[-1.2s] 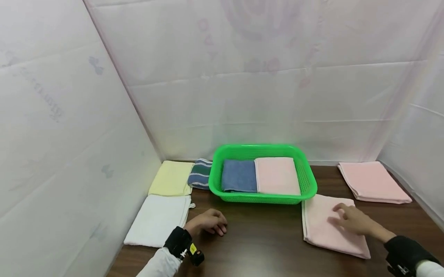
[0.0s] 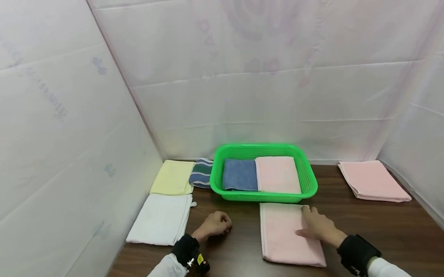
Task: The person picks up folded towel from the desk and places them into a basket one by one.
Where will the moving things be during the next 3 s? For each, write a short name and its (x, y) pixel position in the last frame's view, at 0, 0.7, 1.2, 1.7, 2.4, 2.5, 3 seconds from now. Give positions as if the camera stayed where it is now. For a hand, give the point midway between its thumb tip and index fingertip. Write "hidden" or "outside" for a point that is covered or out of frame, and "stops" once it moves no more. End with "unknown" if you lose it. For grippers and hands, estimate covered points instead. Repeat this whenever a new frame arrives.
pink folded towel: (290, 234) (263, 231) (262, 231) (262, 232) (263, 232) (264, 233) hidden
left hand: (226, 228) (239, 229) (237, 225) stops
right hand: (295, 222) (276, 223) (279, 231) (280, 225) (282, 226) (284, 226) unknown

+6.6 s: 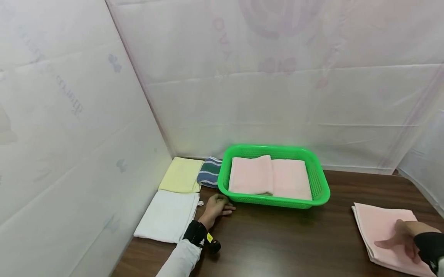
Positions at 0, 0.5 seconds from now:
pink folded towel: (391, 238) (365, 242)
right hand: (386, 246) (358, 251)

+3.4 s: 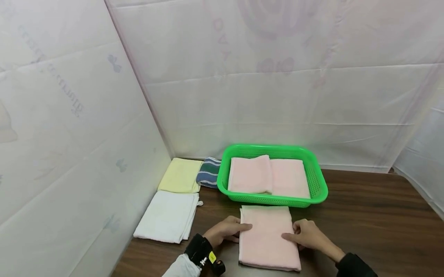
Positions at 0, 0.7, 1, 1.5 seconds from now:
pink folded towel: (268, 237) (264, 236) (263, 245) (259, 238)
left hand: (246, 230) (242, 227) (245, 230) (236, 229)

